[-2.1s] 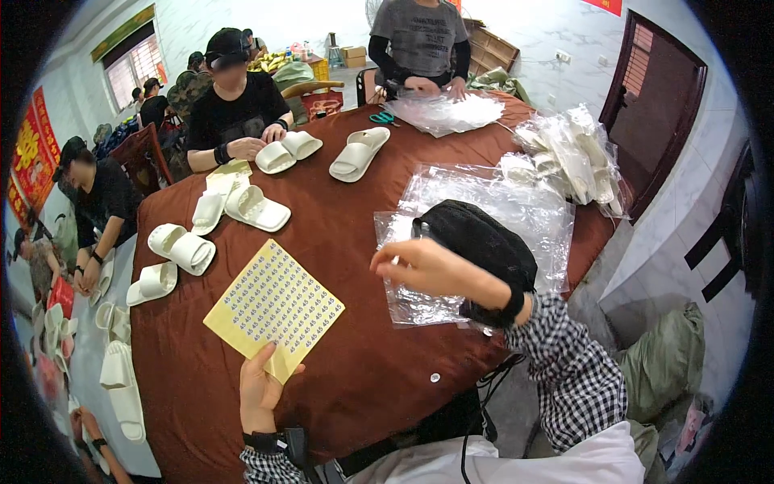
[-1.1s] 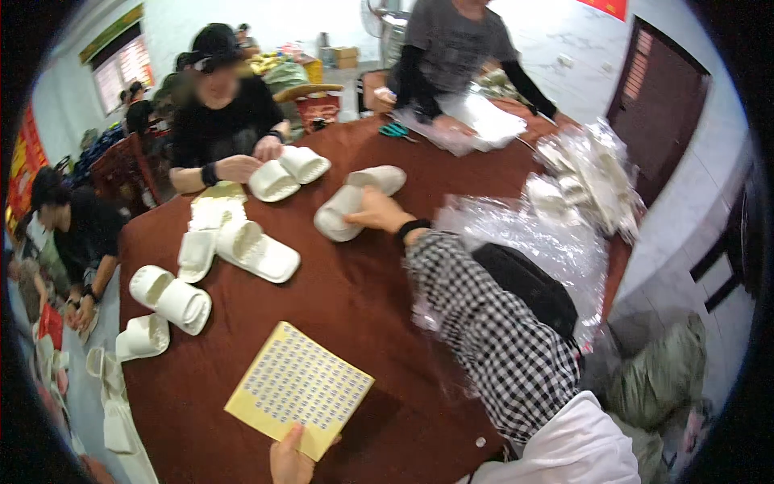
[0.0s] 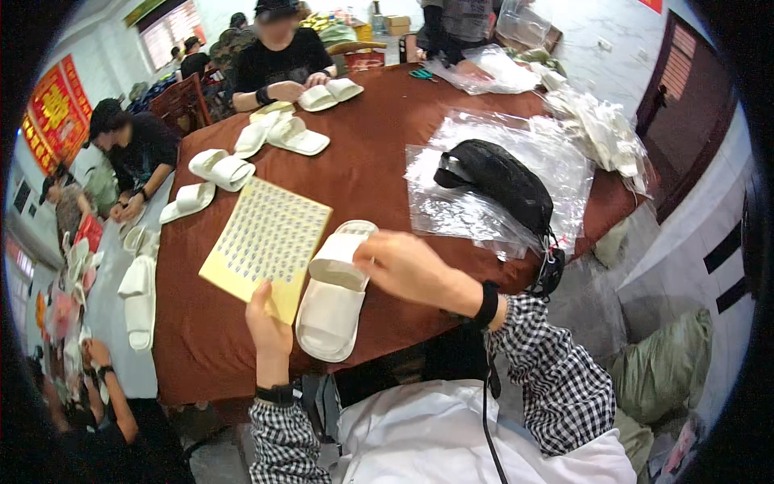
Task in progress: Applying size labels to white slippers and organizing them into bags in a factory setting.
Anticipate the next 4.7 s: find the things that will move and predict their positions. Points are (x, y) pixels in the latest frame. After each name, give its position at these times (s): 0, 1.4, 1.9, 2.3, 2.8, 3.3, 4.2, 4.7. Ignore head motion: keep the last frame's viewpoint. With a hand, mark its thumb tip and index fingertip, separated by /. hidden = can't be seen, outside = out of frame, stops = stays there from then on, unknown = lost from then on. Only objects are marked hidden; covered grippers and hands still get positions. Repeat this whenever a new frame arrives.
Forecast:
yellow sheet of size stickers: (266, 248) (256, 294) (208, 313) (204, 333) (199, 342) (230, 281) (291, 224) (266, 300)
white slipper: (330, 309) (339, 310) (330, 306) (332, 315) (299, 245) (354, 272) (380, 268) (373, 280)
white slipper: (343, 261) (324, 257) (314, 260) (366, 284) (273, 322) (308, 270) stops
left hand: (263, 284)/(268, 265) (268, 320)/(269, 300) (220, 339)/(219, 322) (219, 359)/(217, 343) (215, 377)/(214, 356) (237, 307)/(242, 291) (291, 247)/(297, 236) (265, 336)/(268, 316)
right hand: (364, 272)/(364, 261) (354, 301)/(357, 264) (361, 278)/(327, 276) (367, 297)/(353, 290) (301, 293)/(299, 292) (374, 267)/(363, 255) (415, 283)/(396, 268) (410, 279)/(410, 274)

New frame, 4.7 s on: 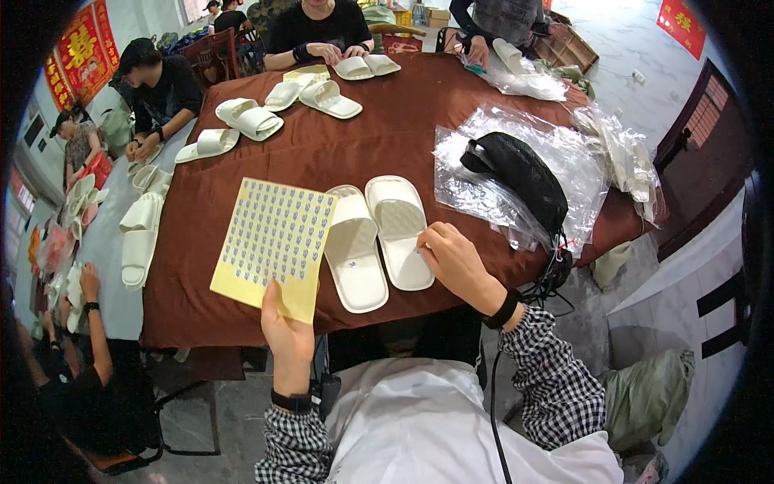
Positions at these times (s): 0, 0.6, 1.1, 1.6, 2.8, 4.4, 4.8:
yellow sheet of size stickers: (276, 247) (410, 273) (350, 259) (371, 252) (361, 263) (341, 253) (340, 248)
left hand: (268, 283)/(275, 264) (377, 289)/(383, 273) (332, 289)/(336, 273) (351, 285)/(360, 269) (367, 325)/(359, 286) (359, 309)/(350, 277) (334, 291)/(339, 270)
right hand: (423, 249)/(424, 245) (435, 258)/(424, 240) (424, 252)/(422, 243) (383, 323)/(382, 312) (372, 314)/(378, 305) (376, 317)/(364, 297) (366, 305)/(364, 297)

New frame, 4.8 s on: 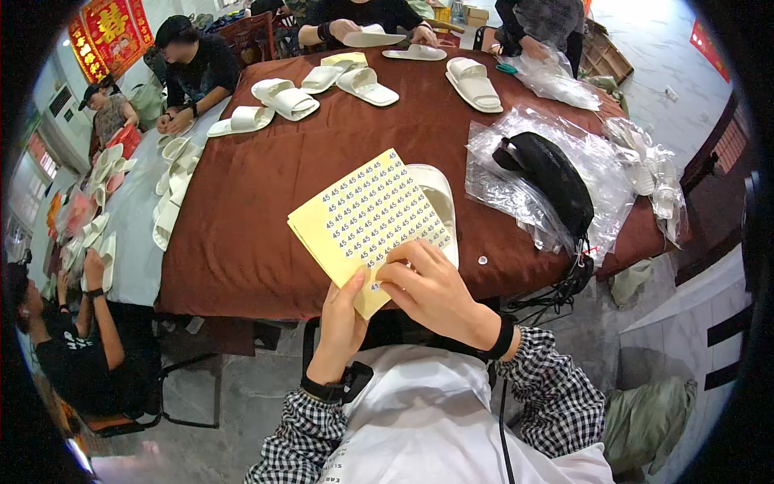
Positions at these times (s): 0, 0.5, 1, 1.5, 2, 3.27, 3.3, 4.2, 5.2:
yellow sheet of size stickers: (369, 227) (371, 227) (328, 198) (283, 220) (291, 220) (294, 218) (294, 218) (302, 217) (348, 158)
white slipper: (437, 206) (437, 206) (437, 206) (437, 206) (437, 206) (437, 206) (437, 206) (437, 206) (452, 236)
left hand: (358, 270)/(366, 250) (359, 269)/(367, 250) (326, 253)/(316, 237) (285, 253)/(289, 242) (291, 254)/(293, 242) (292, 256)/(296, 240) (292, 257)/(296, 240) (301, 259)/(304, 244) (320, 180)/(334, 178)
right hand: (389, 286)/(389, 278) (387, 292)/(386, 279) (415, 274)/(415, 266) (383, 236)/(386, 232) (384, 237)/(387, 233) (399, 266)/(386, 248) (399, 267)/(386, 248) (404, 274)/(381, 246) (419, 208)/(415, 183)

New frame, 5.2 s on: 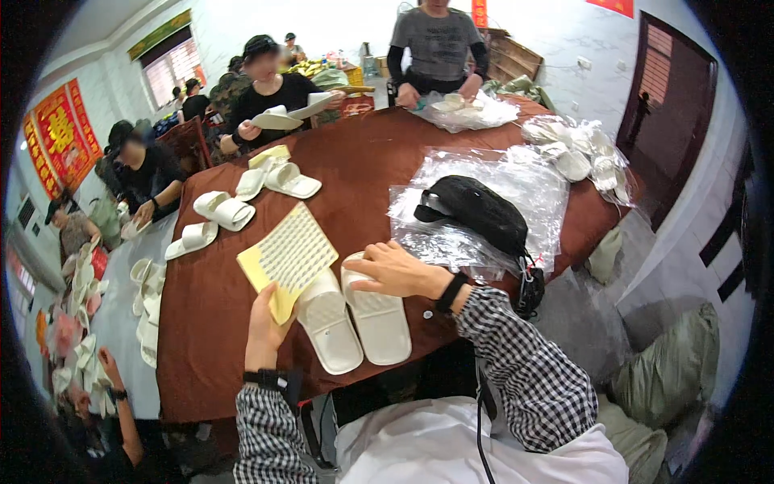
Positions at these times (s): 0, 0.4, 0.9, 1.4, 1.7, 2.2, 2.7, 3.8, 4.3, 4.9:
yellow sheet of size stickers: (288, 258) (279, 279) (235, 341) (256, 304) (257, 302) (220, 303) (336, 312) (402, 275) (381, 301) (367, 286)
white slipper: (376, 311) (369, 332) (355, 309) (340, 327) (339, 328) (317, 330) (279, 346) (173, 334) (150, 328) (150, 328)
white slipper: (328, 319) (328, 319) (328, 319) (328, 319) (328, 319) (288, 327) (257, 321) (169, 311) (152, 305) (152, 305)
left hand: (269, 284)/(281, 278) (261, 298)/(275, 294) (235, 375)/(248, 360) (249, 331)/(258, 318) (250, 330)/(257, 316) (216, 340)/(221, 324) (310, 341)/(318, 328) (217, 364)/(213, 340) (163, 346)/(159, 341) (221, 348)/(213, 328)
right hand: (357, 286)/(349, 264) (363, 302)/(369, 275) (363, 281)/(388, 248) (366, 317)/(362, 293) (360, 323)/(359, 301) (342, 335)/(342, 307) (384, 292)/(372, 295) (429, 273)/(423, 272) (423, 288)/(416, 281) (413, 284)/(407, 282)

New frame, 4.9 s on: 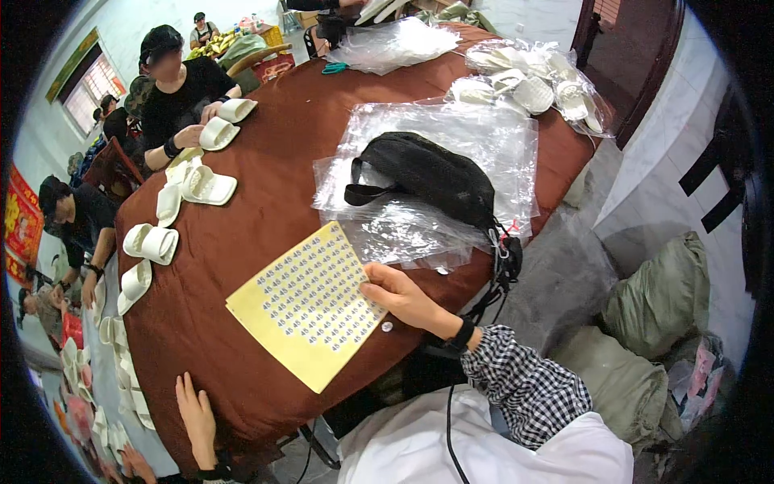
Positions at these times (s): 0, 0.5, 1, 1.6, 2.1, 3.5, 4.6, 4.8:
yellow sheet of size stickers: (310, 305) (306, 299) (331, 300) (349, 289) (361, 281) (330, 285) (344, 290) (333, 306)
left hand: (199, 394)/(184, 376) (235, 399)/(220, 382) (249, 397)/(231, 381) (256, 396)/(235, 379) (258, 395)/(236, 380) (244, 393)/(226, 377) (241, 336)/(245, 320) (261, 367)/(285, 340)
right hand: (362, 289)/(355, 286) (360, 286)/(352, 284) (382, 284)/(371, 276) (395, 279)/(387, 271) (404, 270)/(397, 262) (382, 275)/(370, 269) (386, 276)/(374, 270) (378, 285)/(371, 280)

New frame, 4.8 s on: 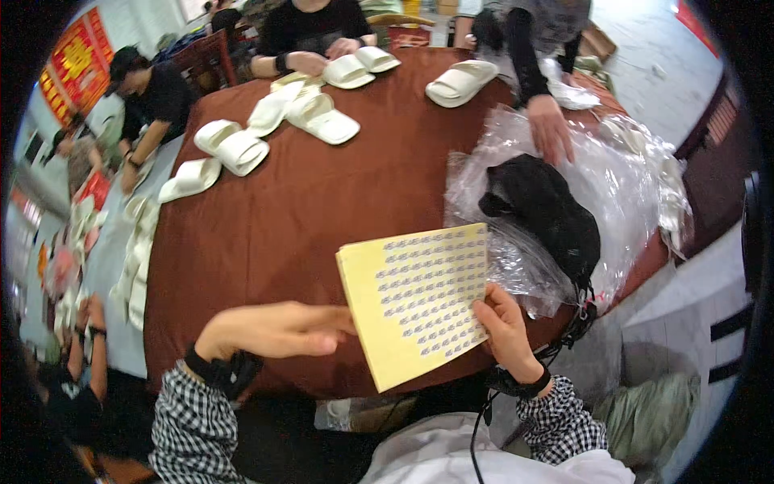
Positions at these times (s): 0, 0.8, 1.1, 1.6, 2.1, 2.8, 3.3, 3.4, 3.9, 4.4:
yellow sheet of size stickers: (417, 302) (331, 265) (315, 244) (352, 252) (383, 240) (382, 261) (376, 266) (376, 264) (381, 255) (389, 243)
black waist pouch: (545, 215) (538, 200) (534, 199) (492, 233) (462, 284) stops
large clear plastic bag: (502, 230) (502, 230) (502, 230) (514, 251) (503, 230) (549, 54) (553, 90) (554, 101) (574, 79) (574, 79)
small clear plastic bag: hidden hidden hidden hidden (557, 251) (557, 251) (557, 251) (557, 251) (557, 251) (574, 250)
left hand: (338, 347)/(360, 320) (309, 295)/(327, 291) (296, 279)/(313, 273) (328, 289)/(344, 278) (354, 271)/(384, 267) (353, 282)/(373, 274) (348, 289)/(367, 291) (349, 288)/(366, 287) (350, 278)/(372, 271) (361, 264)/(381, 258)
right hand: (474, 303)/(467, 294) (558, 238)/(568, 217) (548, 235)/(563, 196) (528, 256)/(525, 221) (529, 210)/(537, 194) (620, 132)/(616, 133) (584, 145)/(586, 152) (577, 141)/(583, 145) (574, 225)/(567, 211) (567, 259)/(573, 238)

